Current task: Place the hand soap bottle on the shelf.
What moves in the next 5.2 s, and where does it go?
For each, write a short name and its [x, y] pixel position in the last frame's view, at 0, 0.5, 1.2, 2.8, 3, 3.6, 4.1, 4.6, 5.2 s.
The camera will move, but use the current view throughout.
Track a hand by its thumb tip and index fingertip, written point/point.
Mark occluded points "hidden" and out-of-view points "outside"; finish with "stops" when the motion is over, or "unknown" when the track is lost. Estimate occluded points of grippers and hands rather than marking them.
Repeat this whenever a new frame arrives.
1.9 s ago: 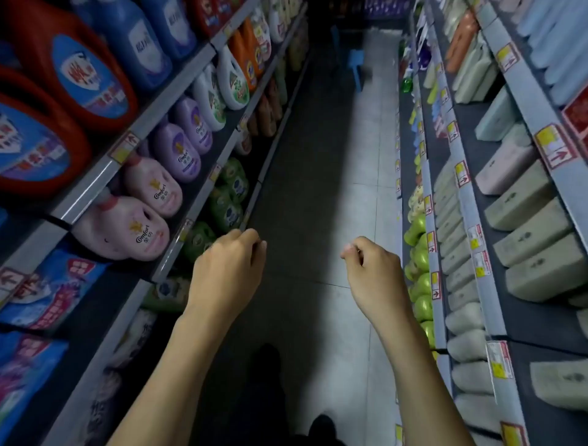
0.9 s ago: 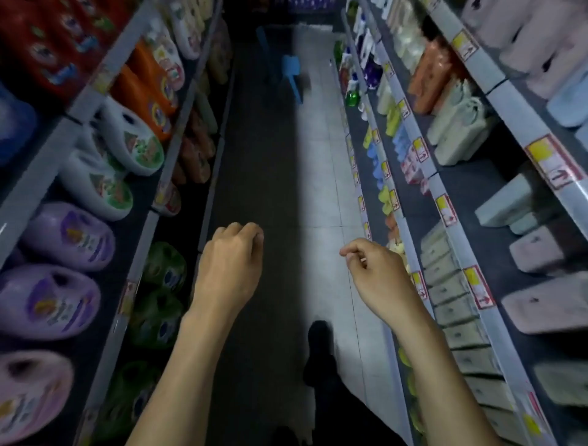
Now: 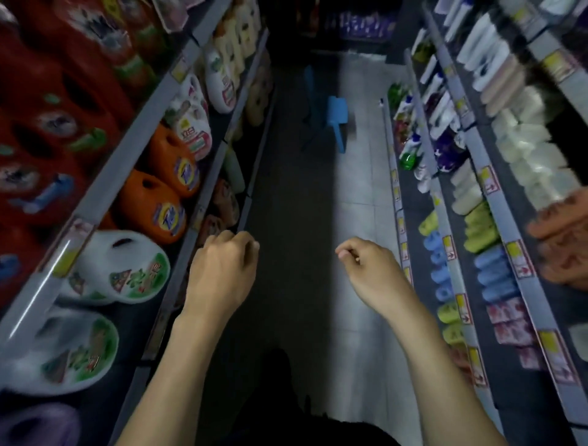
left hand: [252, 245]/[249, 247] [308, 109]/[306, 117] [319, 15]/[316, 22] outside outside [403, 83]/[402, 83] [393, 67]/[391, 68] [402, 49]/[401, 51] [419, 2]/[419, 4]
right hand: [344, 251]/[335, 254] [369, 138]/[358, 140] [359, 32]/[353, 38] unknown

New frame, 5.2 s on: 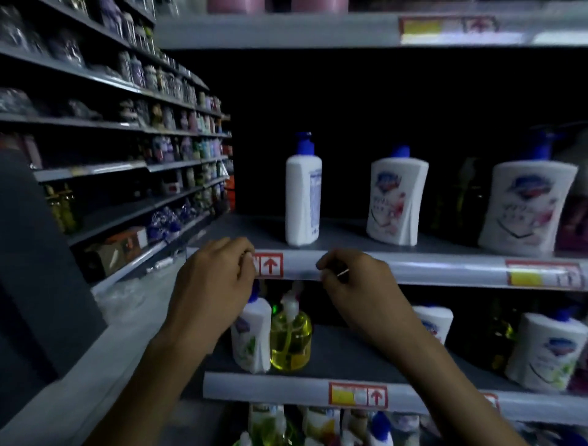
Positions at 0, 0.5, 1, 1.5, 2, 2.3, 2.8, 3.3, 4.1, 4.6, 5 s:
white Safeguard soap bottle with pink flower: [303, 198] [296, 197] [240, 197] [231, 197] [212, 202] [214, 202] [218, 201] stops
white Safeguard soap bottle with pink flower: [396, 200] [396, 200] [396, 200] [396, 200] [396, 200] [396, 200] [396, 200] [396, 200] [320, 202] [262, 196] [259, 189]
left hand: [248, 252]/[251, 257] [207, 205]/[218, 201] [217, 217]/[222, 196] [217, 220]/[214, 192] [185, 220]/[204, 223] [189, 223]/[206, 220] [197, 226]/[209, 210] [366, 213]/[355, 187] [194, 194]/[176, 172] [205, 204]/[210, 189] [207, 205]/[212, 190]
right hand: [326, 272]/[319, 267] [276, 220]/[305, 188] [244, 218]/[239, 206] [230, 218]/[235, 204] [216, 227]/[219, 208] [216, 226]/[226, 210] [221, 222]/[229, 210] [406, 221]/[434, 193] [320, 223]/[324, 205] [254, 219]/[252, 199] [241, 219]/[244, 194]

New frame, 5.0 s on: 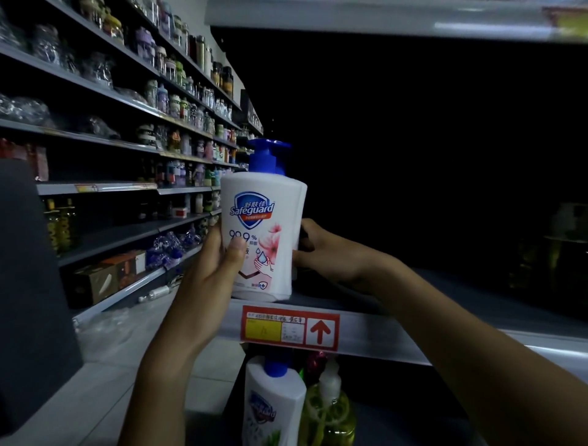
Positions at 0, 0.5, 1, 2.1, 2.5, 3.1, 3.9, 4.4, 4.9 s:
white Safeguard soap bottle with green aloe: [274, 405] [274, 405] [274, 405] [280, 432] [368, 406] [428, 236] [359, 240] [333, 234] [328, 273]
yellow soap pump bottle: [328, 417] [328, 417] [328, 417] [328, 417] [328, 417] [328, 417] [328, 417] [328, 417] [323, 430]
left hand: [241, 237]/[248, 218] [240, 240]/[248, 222] [217, 254]/[207, 225] outside/[263, 407] [354, 437]/[346, 368] [393, 257]/[380, 197] [292, 268]/[271, 215] [243, 293]/[224, 243] [299, 433]/[299, 391]
right hand: [277, 258]/[280, 225] [252, 284]/[272, 226] [295, 276]/[322, 222] outside/[301, 420] [392, 438]/[393, 394] [454, 277]/[449, 243] [366, 266]/[374, 229] [347, 249]/[359, 218] outside/[344, 403]

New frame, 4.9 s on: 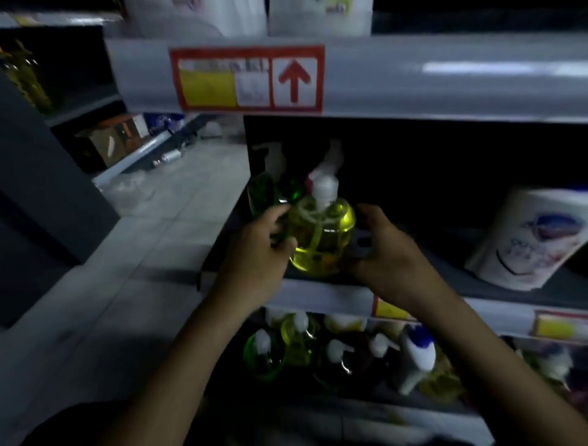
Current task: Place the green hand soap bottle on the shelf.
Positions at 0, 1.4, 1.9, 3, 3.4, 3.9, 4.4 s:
yellow soap pump bottle: [320, 235] [431, 237] stops
green soap pump bottle: [274, 191] [260, 212] [230, 235] [232, 225] stops
green soap pump bottle: [264, 354] [264, 354] [264, 354] [255, 363] [281, 403] [324, 277] [319, 242]
left hand: [293, 236]/[293, 201] [246, 211]/[250, 179] [216, 234]/[217, 192] [244, 361]/[248, 342] [246, 425]/[267, 417] [337, 305]/[329, 271] [292, 255]/[291, 221]
right hand: [337, 261]/[344, 211] [294, 238]/[289, 195] [267, 267]/[259, 216] [260, 351]/[256, 325] [256, 367]/[262, 341] [324, 218]/[332, 184] [306, 227]/[340, 169]

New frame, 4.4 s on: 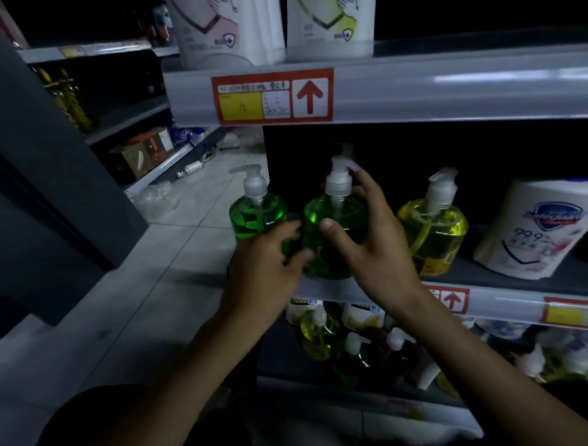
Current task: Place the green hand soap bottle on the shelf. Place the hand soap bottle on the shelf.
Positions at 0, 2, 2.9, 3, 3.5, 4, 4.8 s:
green soap pump bottle: [334, 235] [319, 231] [323, 229] [323, 230] [324, 227] [316, 228] [316, 228]
magenta soap pump bottle: [338, 198] [338, 198] [341, 189] [341, 189] [384, 207] [391, 210] [391, 210]
white Safeguard soap bottle with pink flower: [536, 228] [536, 228] [536, 228] [536, 228] [536, 228] [536, 228] outside
left hand: [311, 246]/[309, 216] [411, 253]/[415, 215] [340, 229]/[334, 199] [340, 228]/[334, 199] [338, 228]/[333, 202] [496, 238]/[500, 216] [555, 239]/[560, 230]
right hand: [323, 220]/[351, 169] [451, 270]/[472, 282] [331, 193]/[337, 201] [334, 191]/[342, 205] [381, 196]/[397, 194] outside outside

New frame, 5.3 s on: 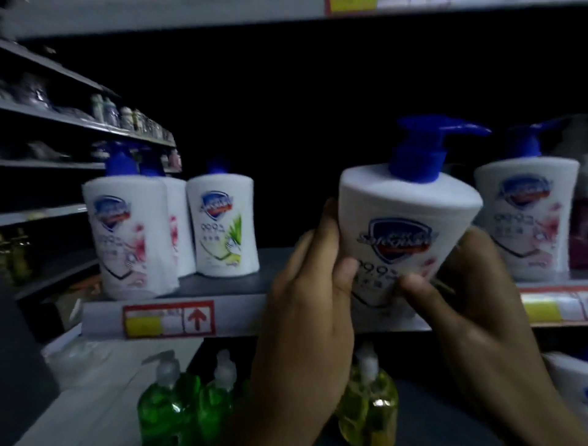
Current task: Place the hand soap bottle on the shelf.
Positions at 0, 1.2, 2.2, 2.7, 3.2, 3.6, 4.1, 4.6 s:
white Safeguard soap bottle with pink flower: [400, 241] [220, 233] [213, 233] stops
white Safeguard soap bottle with pink flower: [528, 217] [528, 217] [528, 217] [491, 219] [340, 222] [323, 226] [295, 219] [281, 238]
left hand: [360, 258]/[351, 191] [130, 262]/[74, 218] [427, 235]/[432, 215] [483, 234]/[465, 203] [338, 238]/[323, 210] [308, 277]/[296, 250] [302, 272]/[299, 287] [301, 322]/[319, 313]
right hand: [406, 285]/[416, 231] [214, 274]/[225, 225] [564, 260]/[583, 234] [517, 260]/[542, 218] [363, 248]/[377, 205] [333, 255]/[346, 217] [302, 255]/[318, 232] [415, 327]/[400, 319]

